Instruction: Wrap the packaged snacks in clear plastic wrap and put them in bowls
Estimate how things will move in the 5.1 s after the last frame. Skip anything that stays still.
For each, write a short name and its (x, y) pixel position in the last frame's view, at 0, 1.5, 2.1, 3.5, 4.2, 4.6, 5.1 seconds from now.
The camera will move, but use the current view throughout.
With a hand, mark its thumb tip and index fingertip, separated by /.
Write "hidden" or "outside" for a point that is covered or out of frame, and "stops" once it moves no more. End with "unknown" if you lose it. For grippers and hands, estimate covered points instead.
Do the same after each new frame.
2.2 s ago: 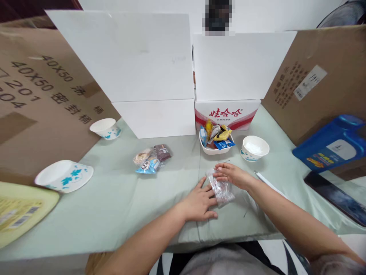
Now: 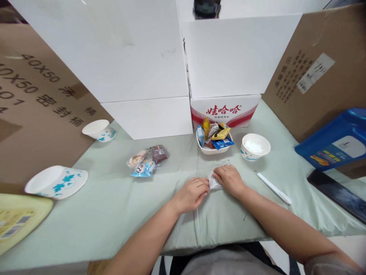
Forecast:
dark brown snack packet: (158, 154) (158, 154) (171, 157) (207, 183) (206, 182) (208, 187) (205, 185)
clear plastic wrap sheet: (160, 154) (160, 154) (173, 156) (208, 183) (205, 178) (207, 190) (204, 196)
white utility knife: (273, 188) (273, 188) (274, 191) (268, 178) stops
left hand: (206, 192)/(211, 193) (200, 183)/(203, 180) (174, 165)/(175, 160) (171, 172)/(167, 166) (195, 178)/(200, 175) (197, 192)/(199, 196) (195, 208)/(197, 174)
right hand: (214, 174)/(216, 174) (248, 152)/(246, 152) (264, 171)/(263, 169) (248, 197)/(242, 194) (216, 181)/(209, 179) (216, 180)/(215, 182) (207, 195)/(206, 173)

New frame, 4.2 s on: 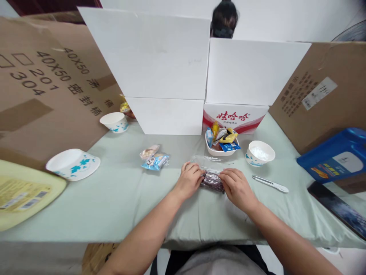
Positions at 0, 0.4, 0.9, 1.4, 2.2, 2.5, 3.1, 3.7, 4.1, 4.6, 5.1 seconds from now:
dark brown snack packet: (212, 180) (214, 184) (211, 184) (216, 173) (212, 145) (218, 145) stops
clear plastic wrap sheet: (212, 176) (214, 187) (209, 193) (215, 192) (217, 191) (213, 194) (210, 187) (220, 185) (221, 184) (220, 183) (218, 182)
left hand: (202, 176)/(206, 173) (204, 188)/(206, 192) (199, 204)/(204, 173) (199, 206)/(203, 173) (200, 204)/(202, 173) (199, 205)/(202, 174) (201, 187)/(202, 171) (201, 197)/(199, 196) (197, 173)/(197, 167) (194, 168)/(193, 162) (191, 164)/(191, 160)
right hand: (223, 180)/(216, 177) (222, 179)/(221, 181) (212, 192)/(212, 173) (217, 180)/(215, 171) (217, 148)/(211, 142) (206, 181)/(202, 179) (217, 198)/(222, 172) (246, 200)/(249, 202) (246, 183)/(244, 184) (248, 181)/(248, 177) (244, 176)/(248, 179)

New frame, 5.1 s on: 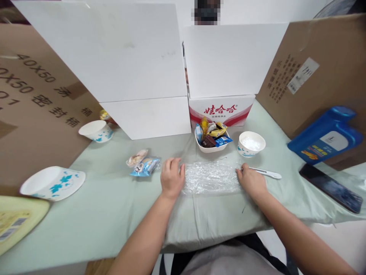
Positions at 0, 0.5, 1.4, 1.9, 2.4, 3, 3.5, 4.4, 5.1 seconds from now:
clear plastic wrap sheet: (211, 179) (216, 178) (218, 179) (218, 176) (217, 182) (218, 180) (229, 201) (216, 184) (215, 185)
left hand: (182, 165)/(182, 161) (208, 189)/(210, 173) (199, 203)/(199, 194) (192, 196)/(194, 192) (189, 174)/(188, 174) (191, 172)/(193, 169) (218, 213)/(227, 202) (215, 209)/(221, 199) (207, 188)/(211, 187)
right hand: (238, 169)/(242, 171) (227, 172)/(227, 167) (246, 201)/(238, 188) (253, 187)/(248, 186) (249, 179)/(245, 180) (246, 176)/(247, 180) (244, 203)/(239, 205) (215, 179)/(208, 175) (220, 202)/(216, 196)

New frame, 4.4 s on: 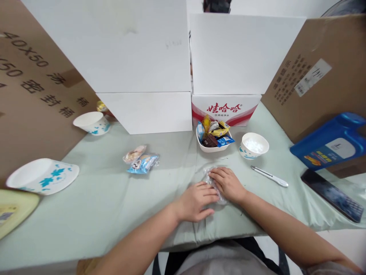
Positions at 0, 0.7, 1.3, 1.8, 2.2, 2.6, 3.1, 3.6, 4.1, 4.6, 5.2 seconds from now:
clear plastic wrap sheet: (216, 186) (214, 186) (212, 180) (217, 180) (209, 181) (251, 138) hidden hidden hidden hidden hidden
beige snack packet: (134, 154) (134, 154) (134, 154) (134, 154) (134, 154) (134, 154) (134, 154) (138, 152) (207, 177) (218, 175) (219, 175)
clear plastic wrap sheet: (135, 154) (135, 154) (135, 154) (135, 154) (135, 154) (135, 154) (135, 154) (139, 151) (208, 177) (218, 175) (219, 175)
white utility knife: (270, 176) (270, 176) (270, 176) (270, 176) (270, 176) (270, 176) (270, 176) (270, 176) (267, 174) (236, 191) (277, 207)
left hand: (214, 212)/(220, 201) (206, 189)/(210, 189) (203, 197)/(207, 198) (207, 196)/(213, 191) (205, 190)/(206, 190) (204, 192)/(207, 190) (206, 189)/(209, 187) (135, 155)/(132, 150) (201, 170)/(202, 170) (210, 185)/(212, 173) (212, 187)/(212, 170)
right hand: (215, 180)/(207, 175) (219, 204)/(215, 198) (214, 173)/(214, 173) (220, 164)/(219, 164) (209, 183)/(207, 182) (247, 139)/(246, 138) (236, 136)/(237, 131) (256, 162)/(254, 159) (264, 175)/(263, 168) (233, 188)/(225, 181) (235, 183)/(235, 171)

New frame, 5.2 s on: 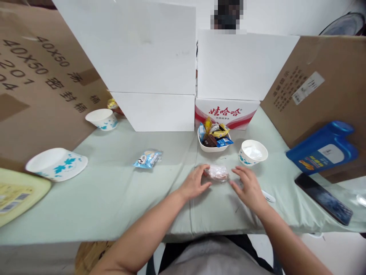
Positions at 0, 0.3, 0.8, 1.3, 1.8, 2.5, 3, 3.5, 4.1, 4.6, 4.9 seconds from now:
beige snack packet: (217, 173) (214, 175) (215, 174) (213, 178) (210, 170) (208, 170) (213, 181) (202, 175) (207, 204) (234, 210) (216, 125)
clear plastic wrap sheet: (217, 173) (214, 174) (219, 173) (219, 175) (215, 168) (209, 169) (214, 179) (205, 173) (216, 188) (218, 195) (219, 193)
left hand: (210, 184)/(211, 168) (212, 186)/(211, 167) (187, 160)/(190, 162) (208, 176)/(210, 176) (187, 163)/(188, 160) (199, 175)/(199, 176) (201, 175)/(203, 173) (191, 162)/(188, 164) (199, 175)/(203, 174) (201, 184)/(204, 176) (201, 184)/(203, 176)
right hand: (231, 181)/(232, 170) (218, 172)/(216, 172) (242, 163)/(237, 163) (235, 167)/(228, 167) (244, 163)/(239, 162) (219, 176)/(215, 175) (227, 174)/(224, 173) (203, 179)/(203, 169) (203, 217)/(202, 197) (239, 210)/(227, 199) (220, 128)/(215, 120)

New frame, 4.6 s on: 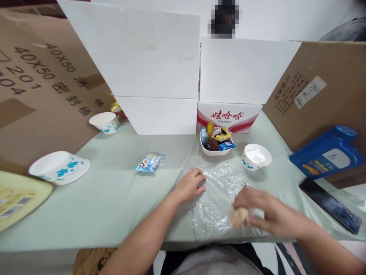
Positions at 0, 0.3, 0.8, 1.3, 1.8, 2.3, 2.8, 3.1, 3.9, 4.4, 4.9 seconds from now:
beige snack packet: (238, 217) (218, 128) (214, 133) stops
clear plastic wrap sheet: (220, 200) (221, 198) (215, 203) (219, 200) (220, 200) (223, 196) (230, 188) (226, 182) (214, 180) (216, 177) (218, 175)
left hand: (203, 188)/(207, 181) (203, 188)/(205, 180) (201, 187)/(203, 174) (199, 182)/(199, 167) (200, 178)/(200, 169) (201, 246)/(208, 217) (206, 194)/(200, 192) (204, 174)/(200, 170) (189, 180)/(196, 173) (192, 172)/(195, 160) (205, 179)/(207, 168)
right hand: (244, 217)/(231, 206) (223, 132)/(217, 124) (209, 193)/(206, 177) (237, 185)/(237, 173) (261, 207)/(259, 198) (265, 208)/(256, 207) (264, 182)/(258, 188) (256, 172)/(252, 178) (233, 178)/(234, 171) (240, 168)/(240, 165) (236, 168)/(238, 165)

